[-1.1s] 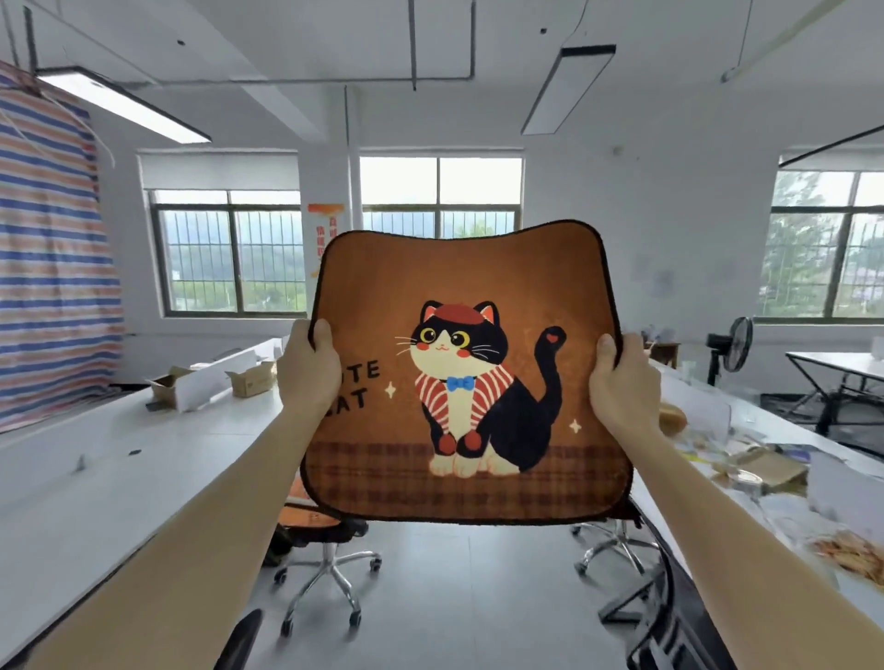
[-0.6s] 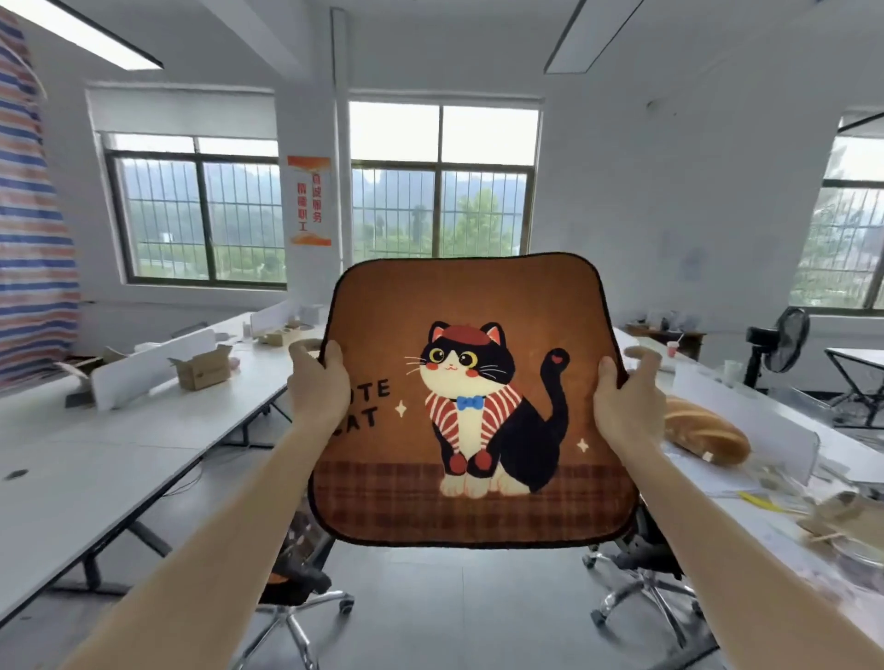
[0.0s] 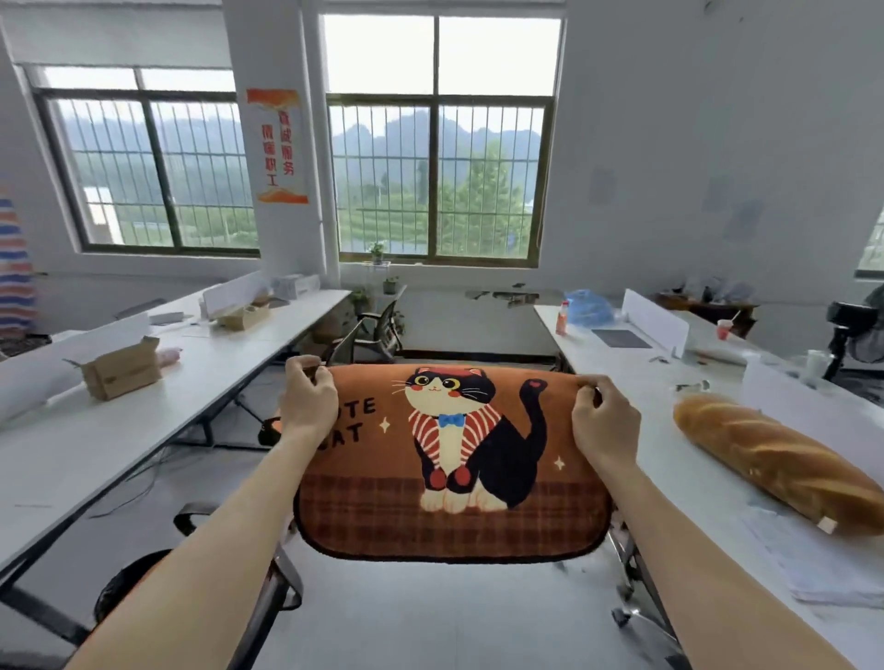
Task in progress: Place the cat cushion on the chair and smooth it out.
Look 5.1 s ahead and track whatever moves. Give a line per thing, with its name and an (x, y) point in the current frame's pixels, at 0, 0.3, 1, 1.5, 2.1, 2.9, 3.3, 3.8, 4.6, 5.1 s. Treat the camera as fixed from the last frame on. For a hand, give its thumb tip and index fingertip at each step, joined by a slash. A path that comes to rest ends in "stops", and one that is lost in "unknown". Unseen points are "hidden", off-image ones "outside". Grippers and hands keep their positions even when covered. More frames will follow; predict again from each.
orange cat-print seat cushion: (454, 414) (458, 342) (458, 288) (452, 274) (443, 264) (380, 270) (365, 289) (361, 313) (359, 341) (358, 340)
left hand: (319, 366)/(318, 361) (365, 315)/(362, 315) (406, 269)/(407, 271) (408, 263)/(412, 267) (409, 254)/(413, 257) (352, 270)/(354, 272) (344, 292)/(347, 294) (349, 317)/(344, 319) (349, 352)/(345, 354) (354, 347)/(345, 347)
right hand: (589, 389)/(575, 382) (548, 321)/(539, 319) (512, 280)/(507, 279) (491, 265)/(487, 266) (474, 259)/(472, 260) (397, 258)/(394, 260) (373, 279)/(372, 282) (362, 304)/(359, 306) (364, 331)/(364, 331) (362, 332)/(358, 331)

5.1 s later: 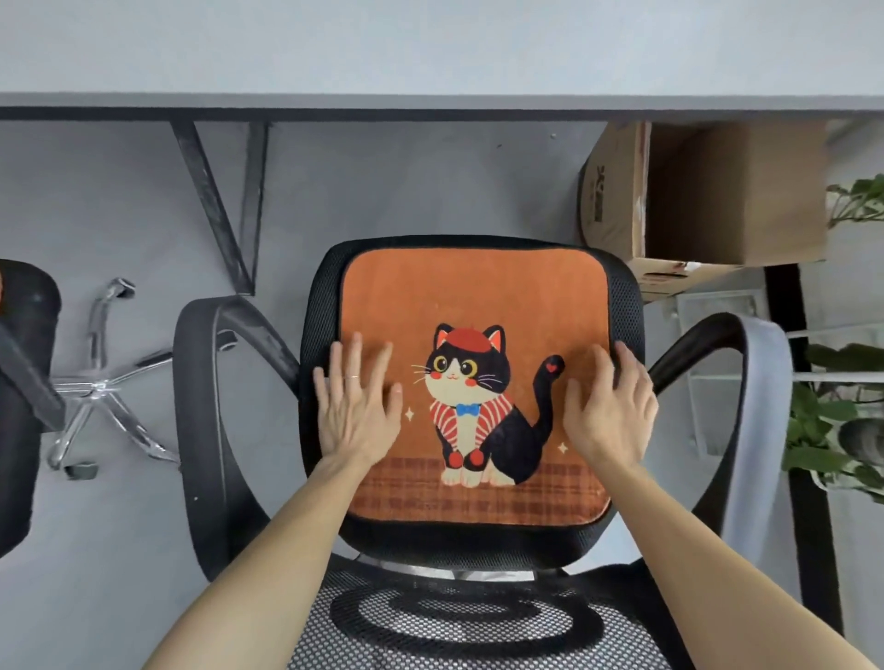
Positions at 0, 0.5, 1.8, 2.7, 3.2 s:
left hand: (392, 386)/(381, 344) (412, 375)/(397, 328) (476, 489)/(399, 427) (337, 420)/(331, 420) (335, 409)/(332, 415)
right hand: (577, 381)/(598, 352) (546, 366)/(581, 325) (476, 480)/(556, 436) (613, 452)/(621, 450) (616, 443)/(617, 444)

